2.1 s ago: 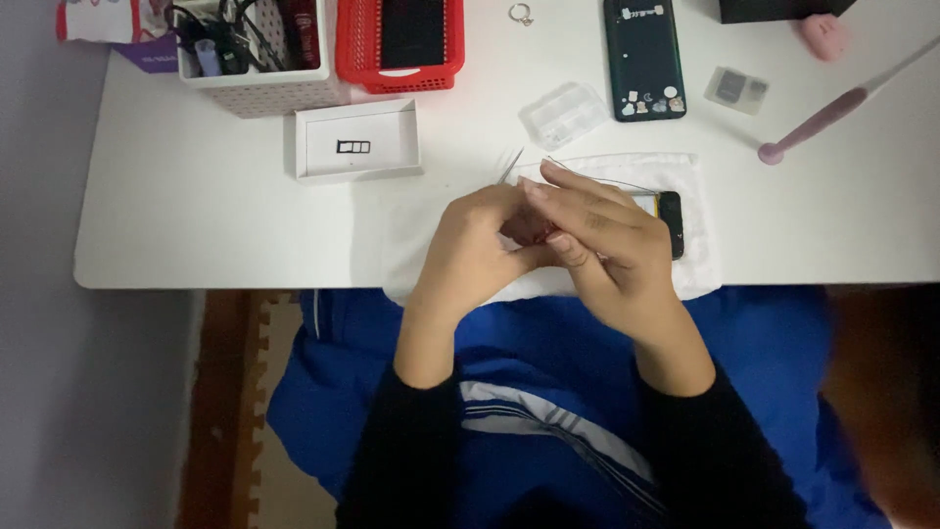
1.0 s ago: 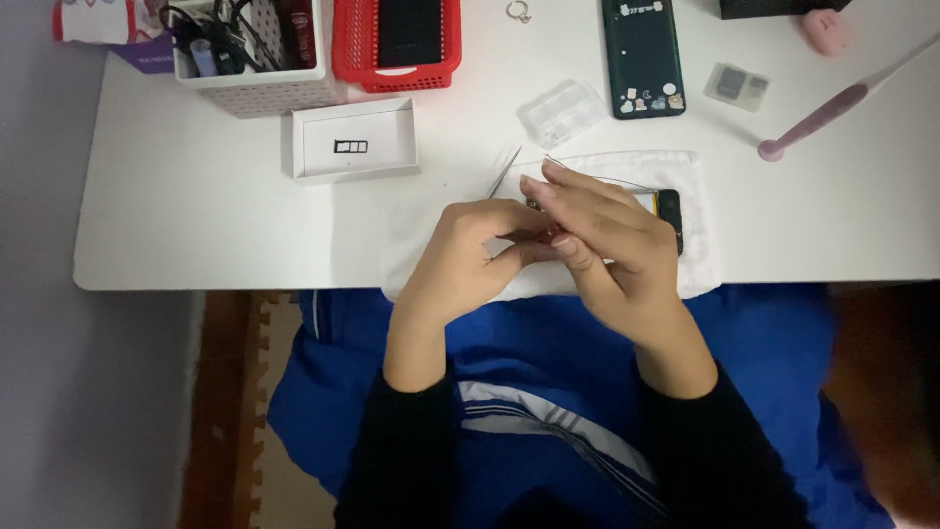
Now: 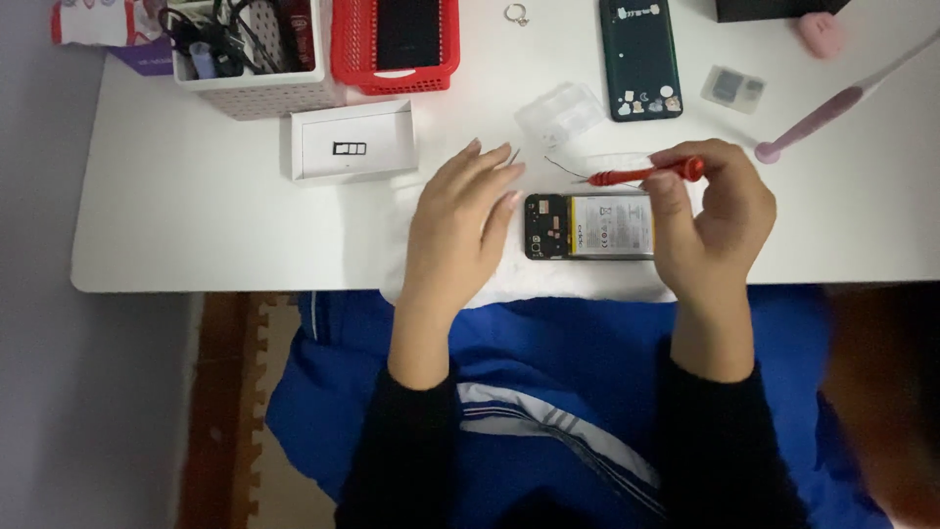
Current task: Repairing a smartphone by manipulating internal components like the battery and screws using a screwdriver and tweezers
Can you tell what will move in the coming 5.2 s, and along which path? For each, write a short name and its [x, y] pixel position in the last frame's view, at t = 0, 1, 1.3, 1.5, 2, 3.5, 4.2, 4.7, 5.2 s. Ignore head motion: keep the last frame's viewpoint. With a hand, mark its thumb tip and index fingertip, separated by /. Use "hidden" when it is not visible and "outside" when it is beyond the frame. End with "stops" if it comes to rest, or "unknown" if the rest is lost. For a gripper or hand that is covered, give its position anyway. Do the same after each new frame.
red precision screwdriver: [642, 175] [622, 142] [621, 144] [622, 144] [625, 144] [590, 187] [591, 187] [582, 192] [536, 185]
left hand: [513, 193]/[521, 168] [555, 140]/[555, 124] [554, 148]/[558, 134] [557, 156]/[557, 138] [556, 157]/[556, 144] [545, 267]/[525, 199] [548, 267]/[525, 199] [545, 267]/[527, 198] [533, 205]/[545, 192]
right hand: [658, 163]/[660, 159] [634, 139]/[642, 132] [633, 140]/[638, 132] [635, 140]/[640, 133] [642, 137]/[648, 131] [615, 162]/[608, 166] [616, 158]/[609, 165] [600, 168]/[602, 167] [538, 189]/[520, 152]

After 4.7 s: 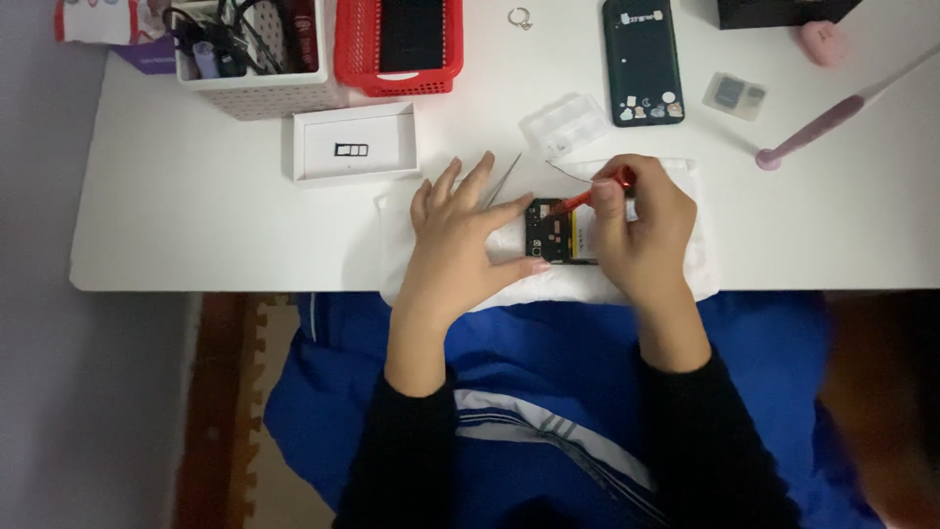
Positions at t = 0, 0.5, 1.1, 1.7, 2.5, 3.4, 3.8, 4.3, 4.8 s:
red precision screwdriver: [585, 197] [540, 190] [553, 192] [565, 189] [563, 194] [566, 195] [568, 196] stops
left hand: [546, 270]/[529, 202] [535, 209]/[547, 196] [560, 207]/[550, 206] [563, 204]/[558, 184] [561, 213]/[541, 199] [566, 218]/[555, 194] [562, 210]/[559, 194] [545, 211]/[570, 195] [566, 209]/[565, 192]
right hand: [603, 173]/[604, 172] [541, 194]/[523, 156] [546, 194]/[526, 171] [560, 192]/[537, 178] [559, 194]/[538, 178] [560, 197]/[541, 179] [562, 198]/[543, 181] [567, 195]/[545, 177] [567, 203]/[546, 181]

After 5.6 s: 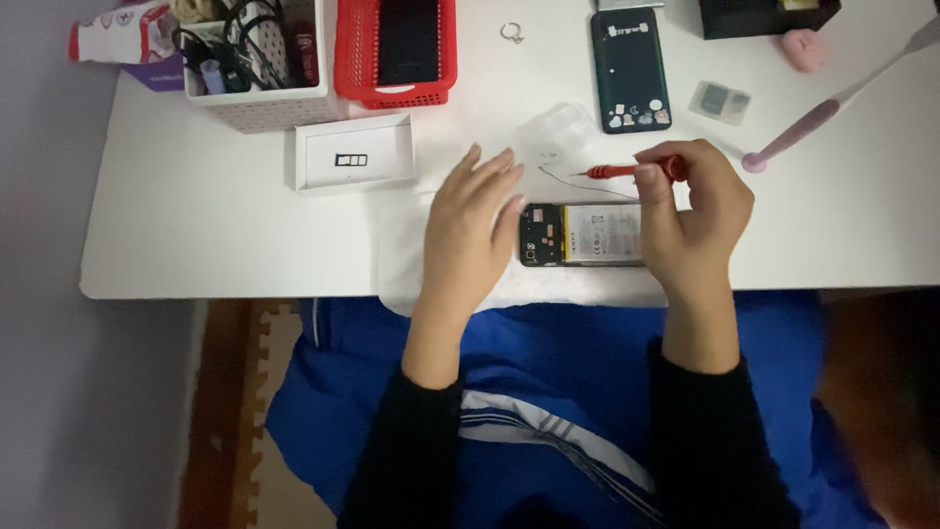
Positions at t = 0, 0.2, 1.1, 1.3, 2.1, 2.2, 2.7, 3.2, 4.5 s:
red precision screwdriver: [629, 170] [629, 159] [612, 156] [616, 154] [638, 168] [634, 172] [611, 198] [600, 207] [631, 193]
black plastic motherboard cover: [542, 235] [542, 235] [542, 235] [542, 235] [542, 235] [542, 235] [542, 235] [542, 235] [527, 221]
left hand: [528, 195]/[526, 169] [573, 212]/[556, 178] [574, 215]/[557, 176] [574, 215]/[558, 178] [529, 287]/[529, 209] [538, 283]/[532, 209] [552, 272]/[533, 202] [547, 272]/[533, 201] [537, 224]/[534, 203]
right hand: [641, 156]/[640, 158] [651, 144]/[651, 146] [631, 142]/[632, 144] [640, 139]/[639, 141] [686, 139]/[667, 150] [684, 138]/[665, 149] [646, 152]/[630, 170] [626, 160]/[614, 176] [705, 145]/[668, 156]

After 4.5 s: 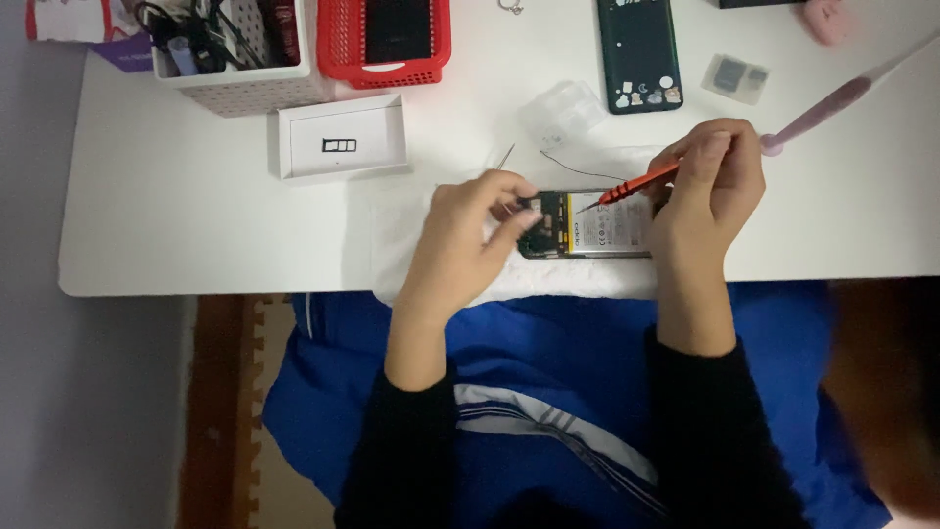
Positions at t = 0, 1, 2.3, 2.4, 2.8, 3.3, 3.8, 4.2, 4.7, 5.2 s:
red precision screwdriver: [640, 182] [729, 143] [681, 165] stops
black plastic motherboard cover: [527, 215] [423, 205] [418, 220] stops
left hand: [538, 216]/[535, 194] [448, 178]/[441, 156] [583, 215]/[586, 179] [580, 215]/[589, 182] [585, 190]/[584, 190] [566, 197]/[573, 186] [551, 218]/[553, 201] [503, 223]/[528, 198] [499, 226]/[528, 196] [504, 215]/[541, 180]
right hand: [724, 130]/[680, 141] [761, 159]/[772, 123] [655, 210]/[643, 186] [653, 208]/[643, 189] [654, 204]/[642, 188] [652, 207]/[641, 190] [651, 218]/[638, 193] stops

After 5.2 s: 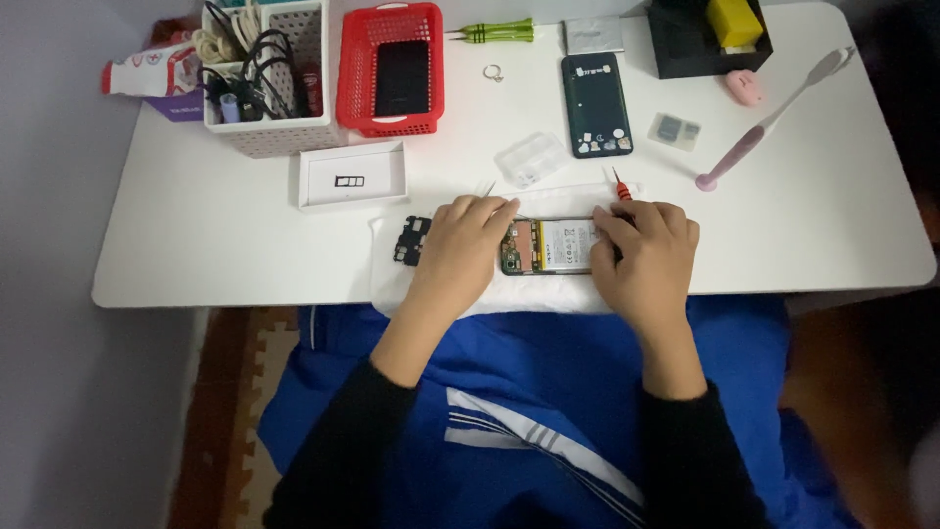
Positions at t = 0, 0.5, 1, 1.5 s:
left hand: [486, 237]/[516, 207] [490, 222]/[494, 227] [488, 222]/[492, 226] [508, 228]/[503, 231]
right hand: [609, 238]/[599, 219] [609, 236]/[600, 217] [611, 234]/[601, 218] [622, 223]/[607, 199]

